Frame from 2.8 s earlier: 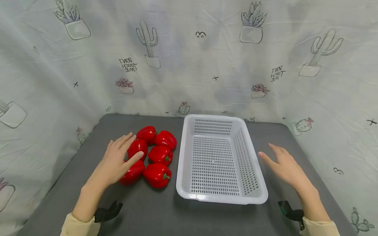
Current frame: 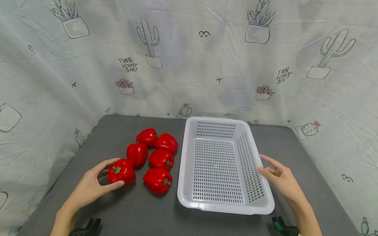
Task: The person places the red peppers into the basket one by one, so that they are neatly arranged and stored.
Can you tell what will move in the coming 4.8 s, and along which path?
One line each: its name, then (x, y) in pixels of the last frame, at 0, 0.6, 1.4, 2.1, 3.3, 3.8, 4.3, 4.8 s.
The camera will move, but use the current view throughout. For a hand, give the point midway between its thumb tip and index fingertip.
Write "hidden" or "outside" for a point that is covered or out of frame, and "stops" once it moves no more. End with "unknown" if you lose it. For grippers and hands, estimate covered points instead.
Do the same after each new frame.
red bell pepper: (122, 173) (123, 163) (188, 141) (232, 131) (233, 137) stops
left hand: (118, 172) (120, 162) (185, 141) (232, 130) (233, 134) stops

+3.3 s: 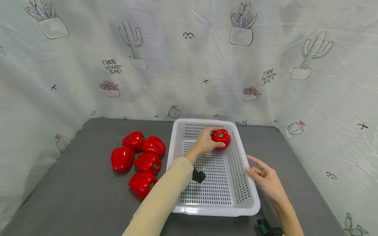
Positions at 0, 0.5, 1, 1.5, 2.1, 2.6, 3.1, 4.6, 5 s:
left hand: (220, 137) (220, 136) (218, 135) (218, 135) (220, 135) (187, 143) (120, 152) (109, 154) (112, 157)

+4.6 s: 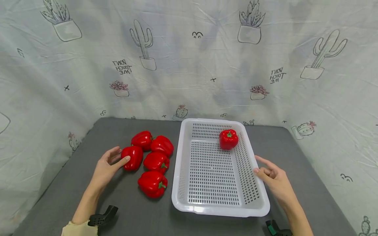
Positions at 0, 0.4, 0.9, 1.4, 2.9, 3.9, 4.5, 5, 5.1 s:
left hand: (119, 153) (123, 156) (124, 157) (124, 158) (125, 159) (120, 157) (122, 156) (127, 157) (128, 156)

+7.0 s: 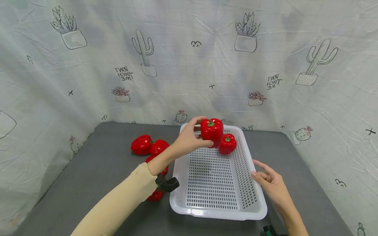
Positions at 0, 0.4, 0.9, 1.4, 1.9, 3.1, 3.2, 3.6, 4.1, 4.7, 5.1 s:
red bell pepper: (211, 133) (224, 142) (227, 152) (232, 156) (230, 158) stops
left hand: (208, 131) (220, 139) (225, 150) (229, 155) (226, 156) (225, 158) (225, 158) (223, 157) (221, 152) (175, 150) (145, 162)

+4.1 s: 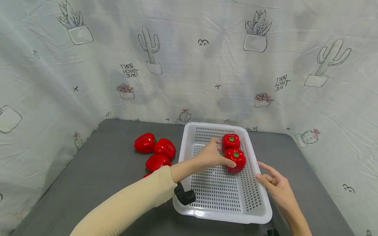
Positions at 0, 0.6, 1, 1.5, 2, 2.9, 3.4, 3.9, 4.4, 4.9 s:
red bell pepper: (154, 184) (154, 184) (154, 184) (154, 184) (153, 187) (154, 185) (154, 185) (152, 182) (152, 178) (150, 175)
left hand: (227, 154) (181, 150) (149, 162) (148, 176) (153, 182) (154, 182) (154, 182) (152, 179) (150, 175) (148, 172)

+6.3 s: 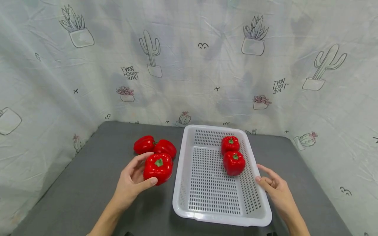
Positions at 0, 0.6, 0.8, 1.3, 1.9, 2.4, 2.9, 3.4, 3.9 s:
red bell pepper: (158, 168) (199, 162) (207, 162) (227, 167) (226, 180) (233, 183) (236, 182) (237, 183) (238, 184)
left hand: (152, 168) (194, 160) (203, 160) (223, 165) (223, 178) (230, 182) (233, 183) stops

